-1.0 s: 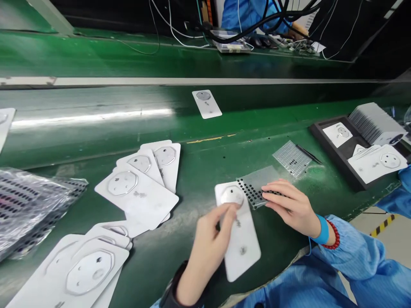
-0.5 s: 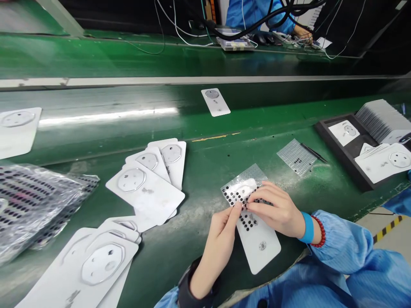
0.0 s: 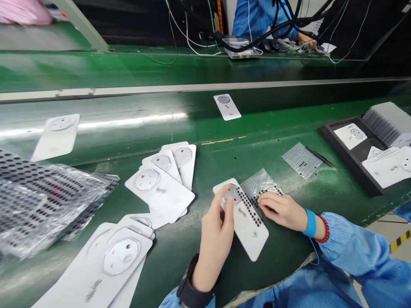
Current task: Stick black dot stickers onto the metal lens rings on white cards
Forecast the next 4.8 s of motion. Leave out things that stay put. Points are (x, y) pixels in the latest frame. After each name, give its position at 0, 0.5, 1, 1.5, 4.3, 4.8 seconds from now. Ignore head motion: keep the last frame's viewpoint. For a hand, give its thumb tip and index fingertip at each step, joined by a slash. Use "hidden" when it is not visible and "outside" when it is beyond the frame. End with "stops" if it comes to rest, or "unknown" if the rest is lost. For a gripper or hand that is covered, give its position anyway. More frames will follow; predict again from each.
white card with metal lens ring: (241, 219) (252, 215) (256, 229) (250, 230) (362, 131) (349, 132)
white card with metal lens ring: (227, 107) (227, 107) (227, 107) (227, 107) (227, 107) (211, 159)
partly used clear sheet of black dot stickers: (257, 197) (279, 197) stops
left hand: (236, 197)/(236, 196) (245, 207)/(250, 210) (247, 210)/(248, 219) (242, 213)/(247, 222) unknown
right hand: (264, 207)/(260, 211) (250, 203)/(243, 209) (260, 214)/(244, 210) (258, 209)/(246, 201) (323, 121)/(328, 119) unknown

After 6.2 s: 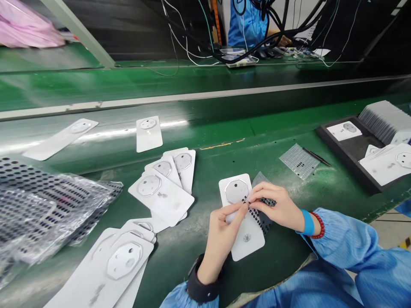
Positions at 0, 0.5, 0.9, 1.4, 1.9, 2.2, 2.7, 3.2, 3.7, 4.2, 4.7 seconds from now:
white card with metal lens ring: (241, 217) (241, 217) (233, 222) (242, 221) (236, 225) (219, 218) (246, 222) (246, 222) (226, 226) (240, 216) (243, 221)
partly used clear sheet of black dot stickers: (260, 204) (262, 204) (259, 197) (257, 192) (257, 192) (257, 192) (264, 196) (258, 207) (261, 214) (273, 201) (273, 201)
left hand: (250, 204)/(253, 205) (248, 205)/(252, 208) (229, 203)/(194, 185) (243, 216)/(241, 201) (241, 211)/(237, 202) (222, 203)/(208, 196) (240, 202)/(246, 216) (249, 206)/(253, 223) (227, 198)/(227, 189) (238, 208)/(242, 201) (237, 210)/(245, 206)
right hand: (250, 202)/(248, 205) (253, 202)/(253, 209) (255, 199)/(255, 204) (250, 205)/(246, 210) (261, 209)/(243, 213) (257, 207)/(251, 192) (270, 209)/(261, 202) (254, 206)/(248, 212) (257, 207)/(253, 211) (243, 204)/(239, 208) (246, 215)/(236, 214)

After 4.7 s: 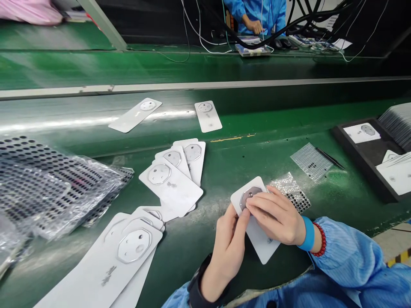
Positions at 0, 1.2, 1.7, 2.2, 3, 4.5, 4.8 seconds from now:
white card with metal lens ring: (256, 220) (394, 123) (370, 133) stops
white card with metal lens ring: (208, 115) (208, 115) (208, 115) (201, 104) (248, 224) (218, 273) (249, 235)
partly used clear sheet of black dot stickers: (288, 195) (288, 195) (288, 195) (288, 195) (278, 196) (279, 203) (295, 209)
right hand: (258, 214)/(248, 211) (364, 116)/(360, 120) (246, 107)/(253, 106) (219, 108)/(225, 106) (280, 205)/(274, 202) (277, 203)/(275, 198) (258, 202)/(251, 207)

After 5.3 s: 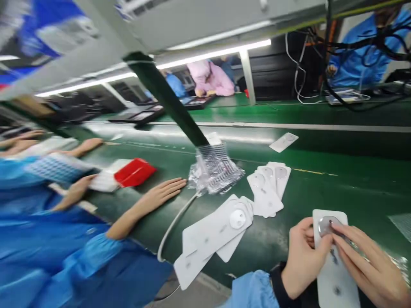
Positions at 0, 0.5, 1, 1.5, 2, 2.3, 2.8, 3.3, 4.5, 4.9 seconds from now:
white card with metal lens ring: (335, 260) (319, 246) (324, 234) (324, 237) (326, 232) (327, 237) (340, 238) (295, 224) (323, 246) (307, 230)
partly used clear sheet of black dot stickers: (392, 269) (392, 269) (392, 269) (392, 269) (392, 269) (392, 269) (377, 257) (368, 248) (329, 236) (350, 240)
full clear sheet of black dot stickers: (214, 164) (214, 164) (215, 161) (199, 149) (156, 194) (171, 198) (169, 200) (169, 200) (169, 200) hidden
left hand: (335, 234)/(327, 222) (322, 227)/(317, 219) (232, 159)/(225, 154) (170, 160)/(169, 157) (126, 201)/(120, 200) (153, 196)/(146, 192) (326, 193)/(326, 194) (295, 211)/(302, 210) (325, 228)/(328, 246) (309, 216)/(304, 206)
right hand: (341, 253)/(328, 240) (335, 240)/(338, 215) (332, 233)/(327, 219) (333, 236)/(330, 223) (334, 235)/(332, 224) (335, 235)/(332, 223) (347, 243)/(344, 224) (364, 267)/(350, 250) (335, 237)/(330, 243) (353, 235)/(349, 241)

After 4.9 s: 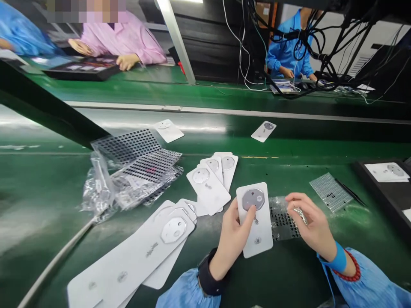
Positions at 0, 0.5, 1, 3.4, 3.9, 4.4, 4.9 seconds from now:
white card with metal lens ring: (255, 219) (266, 240) (268, 242) (384, 171) stops
white card with metal lens ring: (264, 131) (264, 131) (264, 131) hidden hidden hidden (276, 240)
left hand: (255, 206)/(251, 197) (266, 220)/(271, 214) (263, 218)/(269, 216) unknown
right hand: (290, 212)/(288, 218) (269, 213)/(262, 218) (279, 226)/(259, 215) unknown

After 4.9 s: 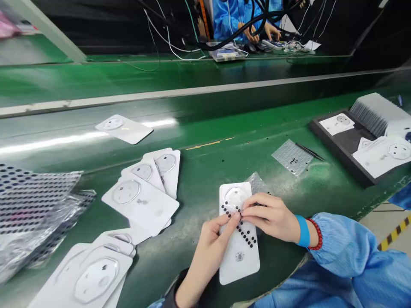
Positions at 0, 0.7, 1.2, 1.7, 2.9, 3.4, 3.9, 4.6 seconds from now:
white card with metal lens ring: (238, 233) (221, 225) (234, 233) (231, 238) (228, 241) (228, 241) (204, 230) (232, 245)
partly used clear sheet of black dot stickers: (245, 210) (254, 209) (256, 202) (256, 202) (239, 219) (242, 231) (252, 212) (263, 200)
left hand: (245, 215)/(244, 230) (220, 207)/(195, 188) (235, 222)/(237, 214) (232, 222)/(233, 221) (236, 215)/(240, 230) (240, 212)/(230, 236) (208, 205)/(194, 186) (238, 221)/(243, 213)
right hand: (246, 217)/(241, 219) (259, 204)/(258, 212) (241, 214)/(231, 219) (255, 222)/(230, 222) (251, 225)/(239, 219) unknown

